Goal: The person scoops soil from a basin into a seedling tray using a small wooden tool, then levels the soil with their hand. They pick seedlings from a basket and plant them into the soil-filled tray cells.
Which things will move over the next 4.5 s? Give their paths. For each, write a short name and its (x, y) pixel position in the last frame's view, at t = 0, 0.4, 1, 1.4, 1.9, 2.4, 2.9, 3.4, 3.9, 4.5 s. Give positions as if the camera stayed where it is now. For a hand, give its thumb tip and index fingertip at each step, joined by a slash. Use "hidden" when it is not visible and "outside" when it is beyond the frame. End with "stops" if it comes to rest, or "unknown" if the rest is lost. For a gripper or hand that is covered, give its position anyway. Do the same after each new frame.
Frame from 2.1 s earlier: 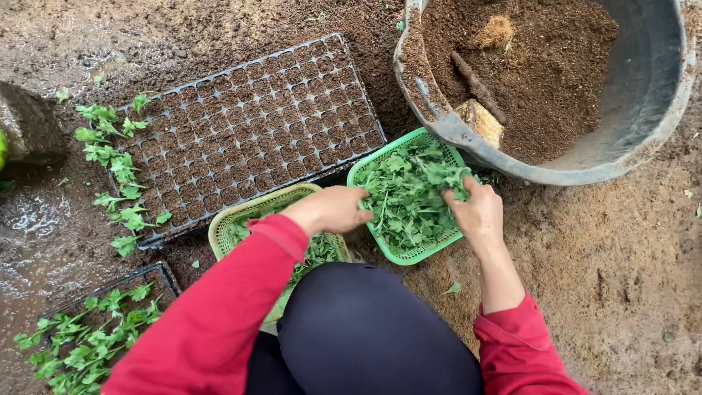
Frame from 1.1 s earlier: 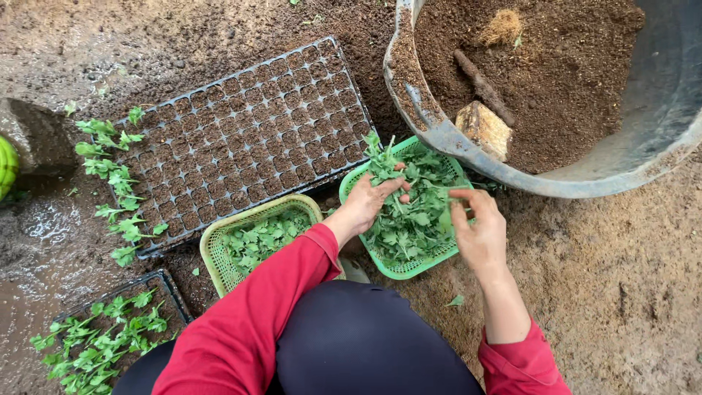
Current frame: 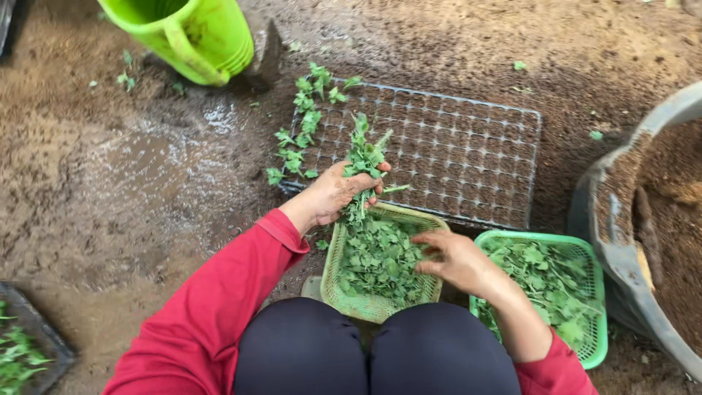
bunch of green seedlings: (363, 162) (346, 176) (311, 174) (305, 183) (305, 186) (326, 191) (322, 200) (317, 198) (294, 188) (303, 193)
leafy green seedling: hidden (372, 199) (354, 199) (330, 97) (312, 106) stops
leafy green seedling: hidden hidden hidden hidden hidden hidden hidden (322, 195) (328, 121) (313, 133)
left hand: (382, 179)/(386, 170) (363, 183)/(369, 176) (327, 178)/(330, 172) (318, 187)/(318, 183) (321, 192)/(322, 190) (335, 199)/(336, 191) (334, 209)/(333, 208) (323, 202)/(320, 200) (307, 189)/(306, 186) (308, 199)/(320, 194)
right hand: (419, 257)/(414, 236) (386, 204)/(389, 194) (367, 193)/(363, 189) (340, 110)/(342, 107) (317, 126)/(317, 114) (337, 188)/(332, 179) (346, 188)/(343, 184) (337, 197)/(335, 192) (326, 128)/(325, 121) (308, 175)/(292, 170)

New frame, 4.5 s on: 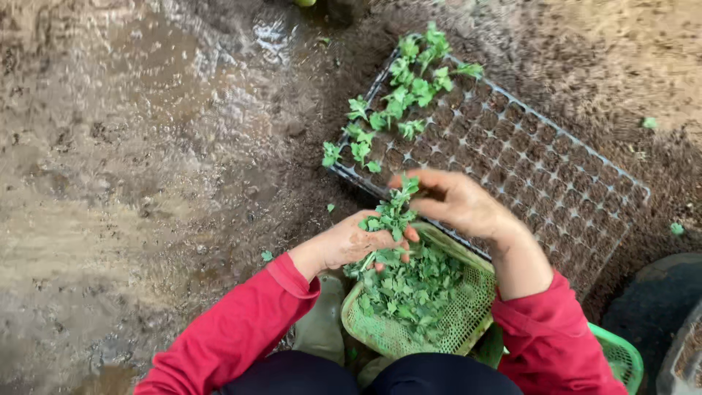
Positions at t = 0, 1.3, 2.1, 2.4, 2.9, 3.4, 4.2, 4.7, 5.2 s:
bunch of green seedlings: (392, 217) (402, 215) (364, 198) (362, 204) (383, 216) (393, 239) (367, 226) (357, 224) (363, 220)
leafy green seedling: hidden (433, 220) (407, 184) (430, 121) (417, 124) stops
leafy green seedling: hidden hidden hidden hidden hidden (413, 229) (433, 151) (389, 152) (389, 149)
left hand: (402, 236)/(406, 223) (421, 222)/(424, 214) (388, 201)/(388, 195) (382, 205)/(385, 205) (388, 234)/(390, 226) (381, 251)/(384, 242) (377, 232)/(378, 230) (373, 216)/(382, 215) (367, 182)/(361, 192)
right hand: (414, 205)/(393, 187) (432, 232)/(431, 230) (420, 203)/(419, 199) (419, 140)/(416, 138) (406, 173)/(395, 169) (433, 231)/(426, 233) (437, 178)/(436, 173) (397, 163)/(400, 157) (382, 259)/(391, 234)

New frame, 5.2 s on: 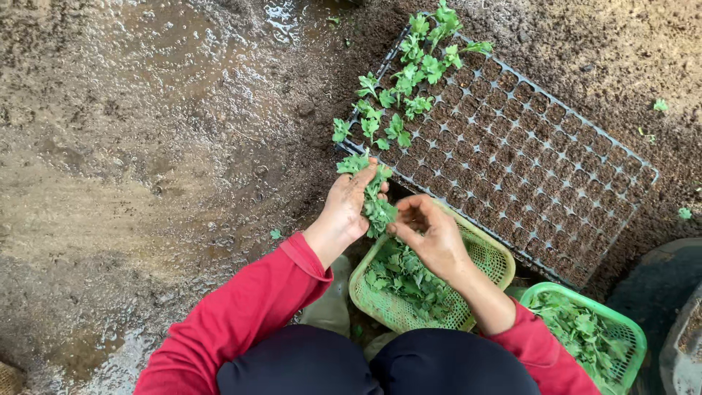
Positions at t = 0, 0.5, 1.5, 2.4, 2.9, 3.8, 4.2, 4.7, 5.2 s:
bunch of green seedlings: (372, 195) (379, 207) (390, 192) (338, 169) (376, 160) (407, 146) (432, 175) (438, 191) (432, 183)
leafy green seedling: (383, 215) (425, 191) (402, 193) (390, 146) stops
leafy green seedling: hidden hidden hidden hidden (491, 122) (482, 52) stops
leafy green seedling: hidden hidden hidden hidden hidden hidden (457, 184) (463, 211) (458, 206)
left hand: (376, 157)/(370, 168) (399, 171)/(405, 180) (418, 189)/(396, 188) (366, 156)/(359, 173) (396, 142)/(394, 155) (427, 167)/(429, 158) (446, 190)/(447, 170) (436, 207)/(446, 194) (427, 197)/(423, 174)
right hand: (391, 232)/(399, 208) (431, 217)/(432, 202) (445, 221)/(444, 210) (400, 164)/(402, 152) (477, 144)/(477, 141) (465, 106)/(464, 93) (479, 181)/(472, 173) (495, 223)/(495, 214) (476, 230)/(481, 207)

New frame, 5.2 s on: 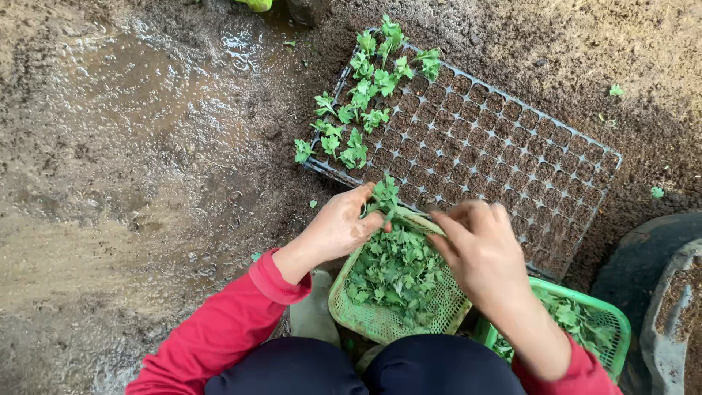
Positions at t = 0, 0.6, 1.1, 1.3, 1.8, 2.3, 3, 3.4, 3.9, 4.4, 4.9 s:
bunch of green seedlings: (383, 200) (355, 179) (363, 178) (379, 175) (378, 192) (376, 195) (364, 188) (347, 175) (363, 186) (374, 215) (374, 217)
leafy green seedling: (411, 219) (426, 62) (425, 75) stops
leafy green seedling: hidden hidden hidden hidden (413, 191) (406, 193) (393, 187) (431, 81) (411, 88) stops
leafy green seedling: hidden hidden hidden hidden hidden hidden hidden hidden hidden (436, 171) (380, 201)
left hand: (376, 216)/(376, 191) (369, 181)/(372, 177) (375, 192)/(376, 172) (380, 184)/(367, 177) (391, 193)/(397, 194) (407, 199)/(387, 197) (389, 186)/(377, 194) (366, 178)/(374, 175) (386, 204)/(384, 178) (397, 221)/(404, 199) (386, 192)/(385, 194)
right hand: (430, 241)/(432, 219) (425, 80)/(431, 79) (412, 131)/(416, 131) (386, 203)/(387, 196) (403, 208)/(409, 207) (408, 211)/(412, 209) (411, 218)/(408, 206) (424, 107)/(427, 106) (410, 120)/(412, 118) (425, 179)/(422, 174) (401, 246)/(403, 243)

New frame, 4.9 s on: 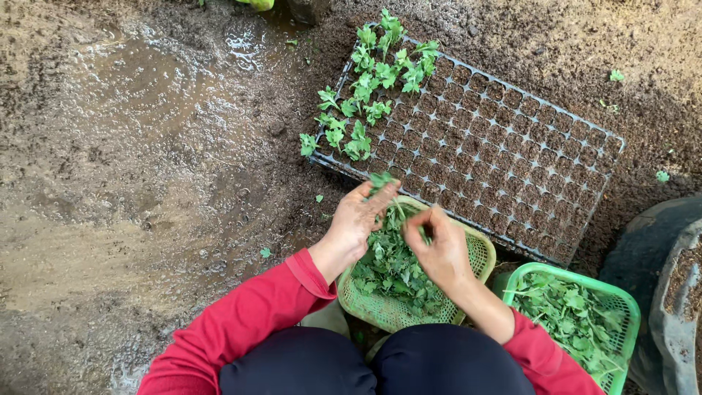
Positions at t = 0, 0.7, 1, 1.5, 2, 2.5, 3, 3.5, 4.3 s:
bunch of green seedlings: (380, 203) (358, 195) (358, 190) (381, 206) (389, 204) (359, 216) (342, 212) (350, 199) (384, 195)
leafy green seedling: (385, 187) (426, 89) (393, 101) stops
leafy green seedling: hidden hidden hidden hidden (414, 202) (389, 206) (432, 125) (388, 111) (389, 112)
left hand: (391, 177)/(390, 180) (353, 162)/(359, 150) (352, 161)/(360, 150) (383, 170)/(385, 163) (405, 201)/(404, 201) (386, 207)/(387, 208) (353, 170)/(362, 170) (338, 158)/(343, 153) (400, 204)/(398, 188)
right hand: (407, 231)/(409, 228) (419, 120)/(424, 115) (405, 112)/(408, 109) (397, 191)/(393, 189) (416, 210)/(409, 197) (427, 249)/(421, 240) (420, 150)/(422, 147) (396, 132)/(397, 131) (399, 203)/(403, 196)

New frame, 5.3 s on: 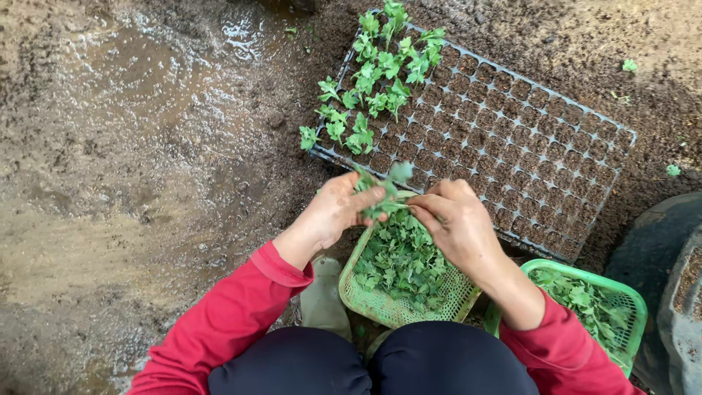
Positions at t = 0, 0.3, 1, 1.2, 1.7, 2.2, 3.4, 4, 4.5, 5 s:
bunch of green seedlings: (373, 192) (348, 179) (354, 177) (365, 180) (354, 188) (336, 175) hidden hidden hidden hidden
leafy green seedling: (392, 197) (432, 130) (380, 138) stops
leafy green seedling: hidden hidden (368, 180) (378, 187) (355, 201) (374, 170) (373, 153) stops
left hand: (385, 191)/(382, 190) (352, 179)/(356, 176) (369, 191)/(361, 186) (383, 197)/(375, 192) (367, 209)/(363, 203) (346, 179)/(351, 182) (400, 223)/(403, 234) (422, 249)/(430, 236) (424, 252)/(431, 242) (441, 286)/(442, 262)
right hand: (417, 208)/(415, 204) (431, 157)/(435, 151) (385, 156)/(378, 149) (385, 191)/(381, 184) (423, 267)/(412, 250) (399, 178)/(398, 175) (441, 214)/(433, 213) (456, 42)/(459, 43) (452, 52)/(454, 49) outside/(694, 318)

